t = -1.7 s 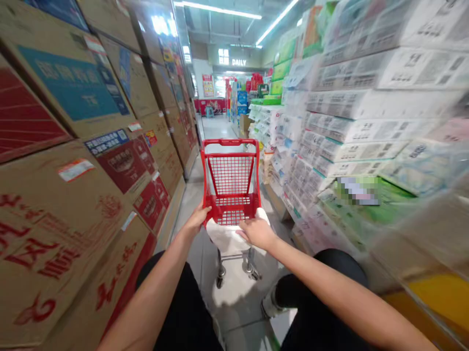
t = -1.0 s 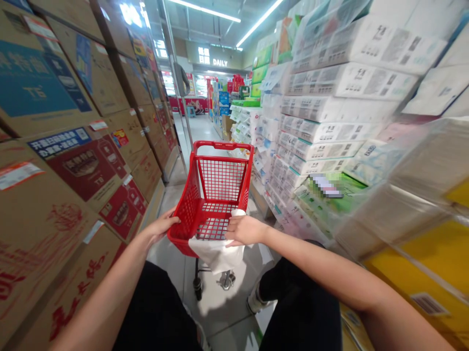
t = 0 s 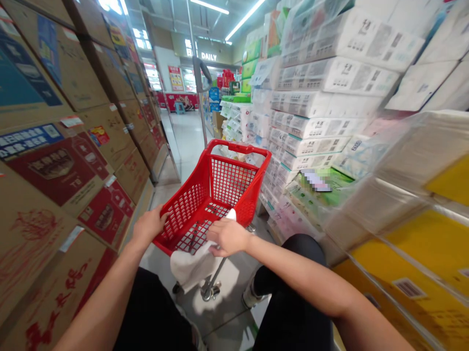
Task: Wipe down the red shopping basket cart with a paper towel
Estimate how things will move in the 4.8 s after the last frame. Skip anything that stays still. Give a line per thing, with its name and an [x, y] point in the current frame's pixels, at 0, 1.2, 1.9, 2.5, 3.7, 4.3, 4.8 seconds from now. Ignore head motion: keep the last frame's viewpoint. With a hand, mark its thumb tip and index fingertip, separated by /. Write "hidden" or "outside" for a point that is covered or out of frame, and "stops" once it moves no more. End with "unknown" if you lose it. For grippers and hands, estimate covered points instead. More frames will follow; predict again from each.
red shopping basket cart: [213, 205] [209, 206] [220, 202] [218, 202] [220, 201] [224, 200] [220, 198]
white paper towel: [199, 261] [215, 226] [205, 230] [242, 212] [254, 205] [224, 219] [254, 198]
left hand: [170, 213]/[166, 210] [180, 224]/[173, 229] [179, 221]/[176, 228] [177, 221]/[174, 226] [172, 219]/[172, 225] [178, 221]/[176, 226] [181, 217]/[180, 224]
right hand: [209, 252]/[213, 242] [226, 213]/[229, 210] [200, 225]/[212, 218] [208, 218]/[215, 214] [224, 204]/[233, 206] [188, 220]/[194, 223] [220, 203]/[229, 207]

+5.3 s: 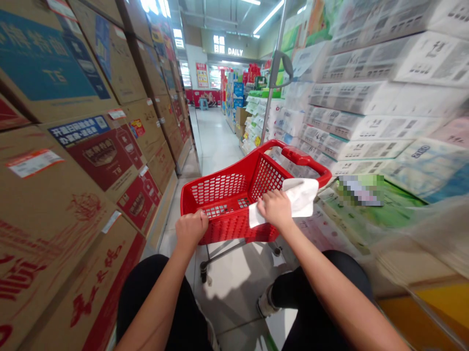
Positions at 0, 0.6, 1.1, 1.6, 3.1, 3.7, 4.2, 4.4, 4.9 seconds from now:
red shopping basket cart: [243, 197] [243, 195] [239, 198] [240, 196] [231, 203] [224, 210] [228, 202] [228, 200] [231, 198]
white paper towel: [289, 200] [248, 216] [289, 195] [274, 205] [270, 185] [253, 210] [258, 227] [257, 229] [260, 236]
left hand: [201, 213]/[199, 219] [202, 214]/[200, 219] [200, 210]/[197, 217] [199, 212]/[196, 217] [244, 241]/[239, 237] [191, 217]/[190, 207] [205, 210]/[201, 200] [209, 207]/[202, 199] [210, 208]/[205, 201]
right hand: [260, 199]/[264, 203] [219, 215]/[226, 217] [254, 195]/[259, 201] [248, 200]/[253, 204] [255, 199]/[257, 204] [252, 224]/[243, 229] [257, 245]/[255, 230] [257, 255]/[256, 237] [224, 253]/[229, 247]

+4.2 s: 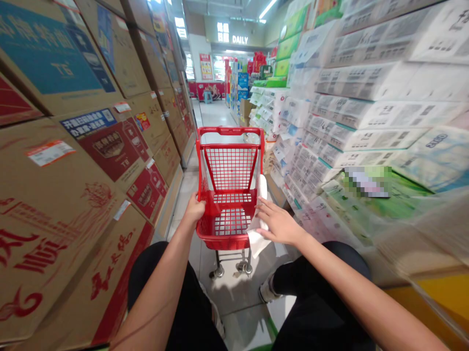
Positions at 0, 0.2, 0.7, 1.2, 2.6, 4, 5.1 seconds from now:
red shopping basket cart: [230, 193] [230, 191] [234, 189] [232, 191] [225, 172] [230, 184] [214, 175]
white paper towel: [259, 216] [258, 219] [260, 226] [252, 220] [242, 206] [283, 200] [227, 190]
left hand: [207, 200]/[204, 191] [212, 198]/[205, 189] [212, 199]/[208, 192] [210, 200]/[207, 191] [208, 187]/[201, 178] unknown
right hand: [257, 233]/[255, 220] [257, 243]/[257, 227] [225, 240]/[231, 235] [239, 236]/[245, 231] [213, 217]/[217, 212] [273, 192]/[277, 203] [228, 181]/[234, 183]

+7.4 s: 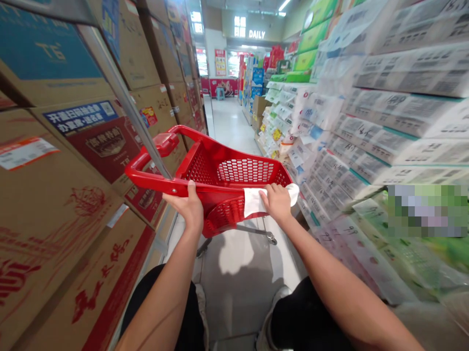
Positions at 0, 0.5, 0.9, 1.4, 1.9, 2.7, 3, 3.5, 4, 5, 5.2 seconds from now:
red shopping basket cart: [221, 183] [224, 182] [223, 182] [222, 181] [219, 184] [216, 185] [213, 188] [229, 184] [226, 185] [220, 185] [219, 184]
white paper towel: [265, 199] [241, 202] [261, 203] [233, 201] [266, 204] [261, 203] [258, 206] [218, 200] [271, 207] [263, 210] [261, 208]
right hand: [259, 193]/[263, 191] [231, 195]/[235, 193] [255, 197]/[264, 197] [224, 191]/[234, 194] [263, 197]/[271, 197] [253, 198]/[264, 198] [247, 198]/[257, 199] [210, 195]/[220, 194] [271, 201]/[278, 202] [266, 205]/[271, 207] [262, 204]/[267, 205]

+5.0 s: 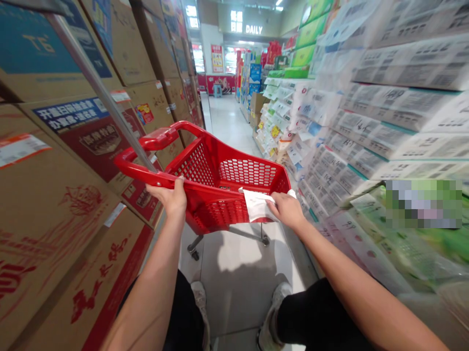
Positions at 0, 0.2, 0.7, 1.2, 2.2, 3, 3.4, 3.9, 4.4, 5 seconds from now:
red shopping basket cart: [218, 181] [217, 180] [215, 177] [217, 182] [215, 186] [225, 209] [232, 194] [237, 182] [254, 179] [249, 180]
white paper towel: [262, 206] [260, 203] [238, 209] [232, 238] [243, 227] [264, 201] [265, 206] [249, 196] [237, 207] [265, 197]
left hand: [182, 178]/[148, 179] [201, 181]/[160, 185] unknown
right hand: [266, 201]/[270, 202] [261, 200]/[266, 201] [236, 208]/[238, 206] [247, 235]/[249, 233] [247, 235]/[249, 229] [262, 199]/[262, 202] [261, 190]/[262, 195] [246, 192]/[253, 191] [223, 207]/[229, 204] [252, 195]/[263, 192]

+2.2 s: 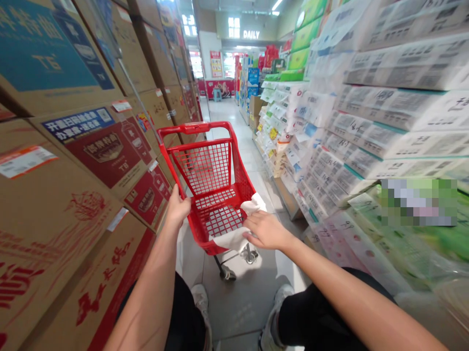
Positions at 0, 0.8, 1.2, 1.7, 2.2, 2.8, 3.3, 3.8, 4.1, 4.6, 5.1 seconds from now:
red shopping basket cart: [214, 190] [223, 212] [229, 197] [234, 185] [251, 182] [246, 183] [249, 180] [242, 182] stops
white paper towel: [240, 229] [261, 204] [261, 208] [246, 199] [234, 209] [262, 199] [230, 210] [267, 193] [243, 200] stops
left hand: [192, 197]/[189, 183] [191, 201]/[190, 189] [243, 245]/[239, 239] [198, 220]/[194, 220] [207, 217]/[209, 220] [206, 214]/[203, 216] [209, 214]/[211, 216] [206, 211]/[196, 216] [209, 211]/[205, 215] stops
right hand: [244, 237]/[247, 231] [258, 201]/[259, 204] [258, 192]/[259, 198] [243, 195]/[250, 193] [221, 210]/[227, 206] [249, 197]/[260, 195] [216, 207]/[227, 204] [256, 191]/[267, 188] [232, 199]/[242, 197] [236, 196]/[247, 194] [234, 195]/[244, 193]

